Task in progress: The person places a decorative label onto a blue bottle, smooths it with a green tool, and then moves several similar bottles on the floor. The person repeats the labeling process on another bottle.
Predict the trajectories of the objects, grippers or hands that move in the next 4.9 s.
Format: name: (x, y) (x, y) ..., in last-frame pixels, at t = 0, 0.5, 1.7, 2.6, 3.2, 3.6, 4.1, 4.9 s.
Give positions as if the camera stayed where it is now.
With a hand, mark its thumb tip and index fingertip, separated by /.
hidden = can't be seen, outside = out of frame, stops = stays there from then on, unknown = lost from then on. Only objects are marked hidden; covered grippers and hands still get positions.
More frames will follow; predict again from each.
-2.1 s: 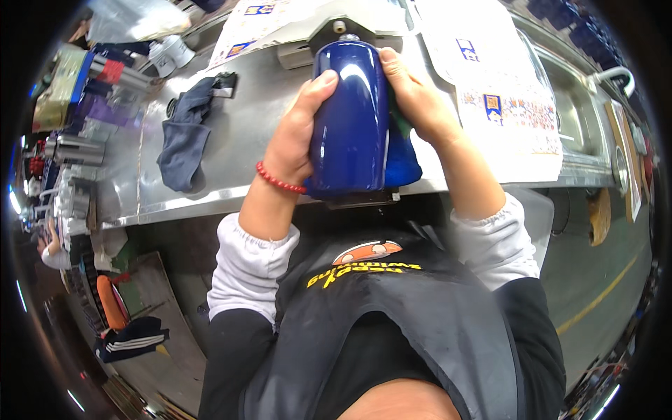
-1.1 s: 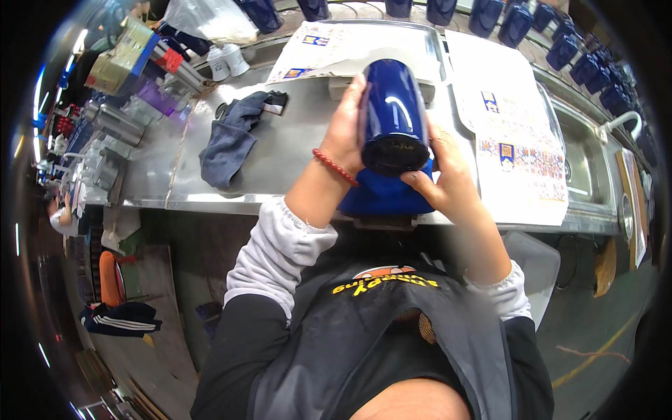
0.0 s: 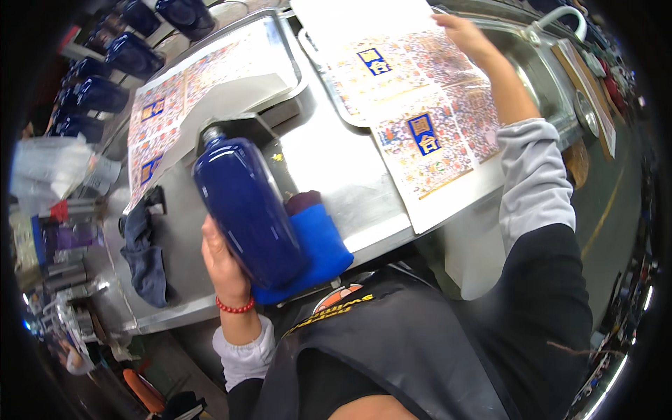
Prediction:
dark blue glossy bottle: (248, 210) (245, 226) (264, 218) (283, 203) (293, 177) (283, 147) (273, 144) (302, 176)
floral label with gold characters: (376, 66) (376, 66) (376, 66) (376, 66) (377, 61) (372, 62) (352, 120) outside
left hand: (202, 225)/(232, 206) (199, 231)/(232, 209) (205, 231)/(237, 204) (217, 226)/(241, 203) (302, 289)/(228, 230) (285, 274)/(217, 222) (292, 265)/(225, 226) (262, 350)/(246, 325)
right hand: (436, 33)/(427, 24) (512, 80)/(506, 81) (378, 62)/(372, 40) (378, 33)/(377, 29) (385, 28)/(387, 25) (400, 9)/(400, 2) outside (324, 353)/(346, 369)

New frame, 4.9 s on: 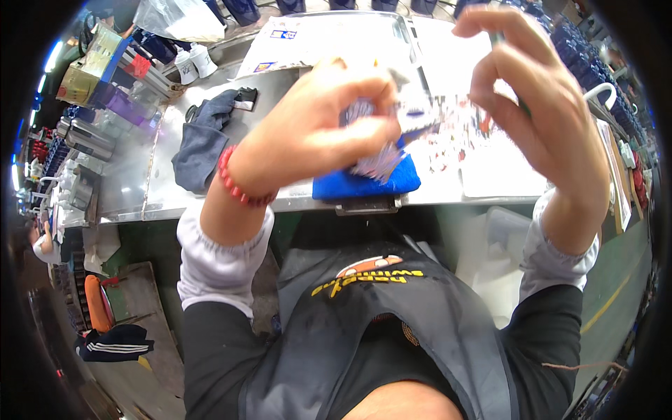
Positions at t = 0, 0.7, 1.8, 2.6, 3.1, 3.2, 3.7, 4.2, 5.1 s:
dark blue glossy bottle: (376, 147) (376, 147) (367, 132) (367, 138) (377, 151) (378, 154) (371, 152) (361, 149) (377, 129)
floral label with gold characters: (418, 128) (363, 123) (365, 113) (365, 116) (367, 120) (367, 121) (365, 121) (361, 120) (367, 113)
green squeegee card: hidden hidden (398, 130) (406, 125) (400, 113) (398, 112) (398, 116) (398, 118) (403, 131)
left hand: (389, 137)/(379, 122) (327, 91)/(323, 96) (360, 153)/(345, 86) (357, 146)/(335, 79) (362, 145)/(337, 77) (362, 144)/(337, 77) (355, 141)/(338, 79) (342, 143)/(332, 89) (351, 148)/(342, 80)
right hand: (475, 90)/(492, 81) (388, 79)/(399, 79) (387, 152)/(384, 95) (387, 148)/(389, 89) (384, 137)/(384, 81) (384, 137)/(385, 81) (385, 137)/(384, 84) (385, 138)/(382, 86) (389, 150)/(391, 88)

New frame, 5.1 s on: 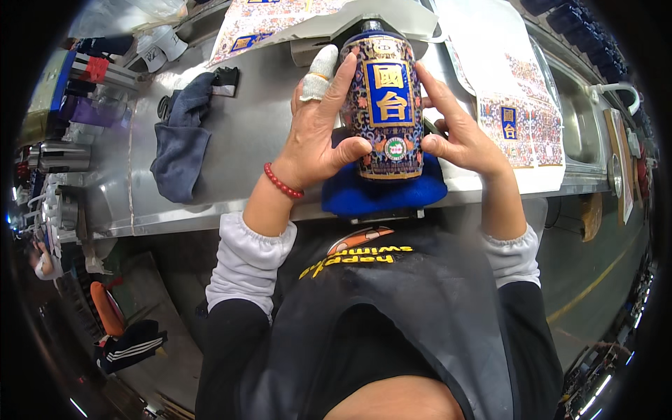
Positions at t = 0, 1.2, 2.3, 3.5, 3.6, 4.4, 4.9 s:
green squeegee card: (432, 128) (432, 117) (434, 125) (397, 121) (444, 67) (422, 107) (448, 79)
left hand: (373, 158)/(353, 59) (379, 155)/(344, 58) (377, 169)/(364, 64) (382, 182)/(333, 65) (386, 194)/(349, 73) (401, 215)/(414, 157) (399, 179)/(373, 113)
right hand: (416, 155)/(413, 67) (415, 163)/(408, 55) (417, 182)/(408, 60) (399, 140)/(398, 127) (428, 54)/(429, 51) (420, 100)/(423, 88) (451, 90)/(440, 51)

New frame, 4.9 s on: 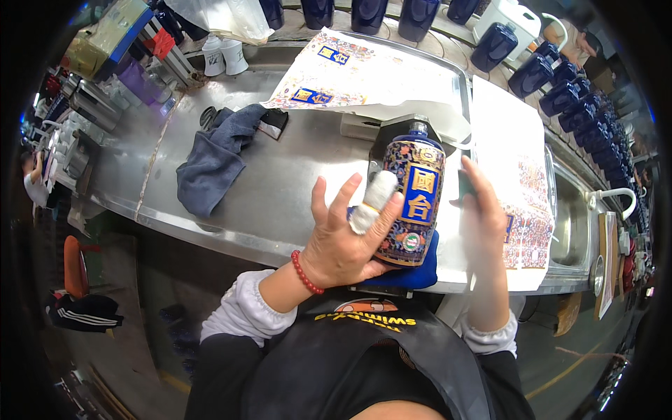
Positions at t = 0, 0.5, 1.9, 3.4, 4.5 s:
green squeegee card: (465, 187) hidden hidden (442, 224) (441, 229)
left hand: (401, 261)/(398, 203) (409, 270)/(386, 180) (420, 212)/(395, 142) (394, 255)/(395, 185) (400, 259)/(389, 173)
right hand: (464, 196)/(466, 161) (433, 209)/(441, 171) unknown

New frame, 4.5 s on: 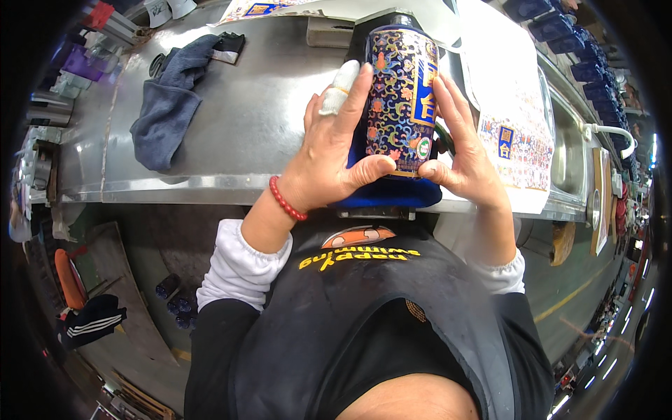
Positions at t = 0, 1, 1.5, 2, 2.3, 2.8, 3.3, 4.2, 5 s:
floral label with gold characters: (411, 102) (416, 95) (417, 105) (403, 96) (403, 98) (401, 104) (391, 100) (387, 102) (384, 87)
green squeegee card: (443, 136) (442, 140) (442, 141) (392, 111) (393, 118) (472, 101) (434, 92) hidden hidden
left hand: (399, 174)/(373, 71) (437, 158)/(381, 52) (430, 154)/(404, 59) (394, 186)/(369, 97) (393, 184)/(367, 101) (392, 187)/(379, 96) (408, 145)/(366, 42) (384, 190)/(389, 95) (418, 231)/(420, 142)
right hand: (415, 179)/(430, 83) (412, 180)/(431, 87) (416, 178)/(433, 95) (413, 125)/(421, 114) (416, 125)/(422, 123) (476, 92)/(473, 79) (415, 92)/(425, 49) (415, 174)/(424, 109) (415, 171)/(423, 109)

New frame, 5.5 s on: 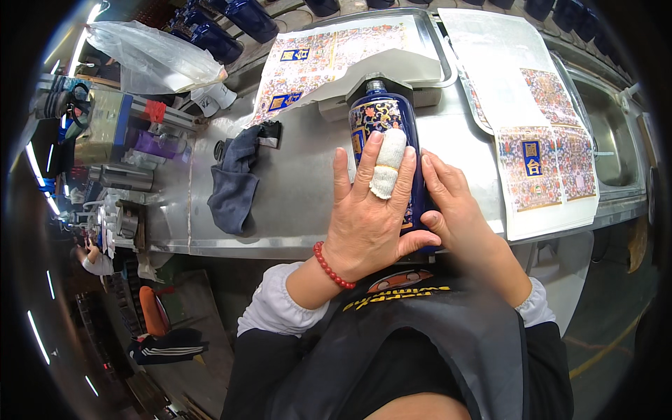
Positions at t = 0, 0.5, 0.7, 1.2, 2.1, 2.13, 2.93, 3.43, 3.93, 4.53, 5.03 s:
floral label with gold characters: (374, 152) (391, 163) (373, 120) (379, 139) (379, 163) (378, 163) (385, 162) stops
green squeegee card: hidden hidden hidden hidden hidden hidden (462, 199) (433, 204) (451, 201) (423, 175) (408, 213)
left hand: (438, 243)/(405, 152) (428, 197)/(381, 109) (447, 209)/(423, 121) (436, 261)/(434, 176) (400, 272)/(376, 191) (402, 273)/(381, 194) (396, 224)/(373, 161) (406, 228)/(364, 148) (405, 230)/(361, 152) (412, 230)/(366, 146) (411, 227)/(354, 145)
right hand: (416, 218)/(421, 159) (415, 218)/(422, 161) (416, 216)/(421, 162) (417, 214)/(421, 160) (421, 213)/(423, 157) (421, 213)/(423, 157) (444, 194)/(454, 148) (432, 195)/(434, 177) (447, 188)/(450, 174) (441, 188)/(436, 175) (417, 201)/(409, 187)

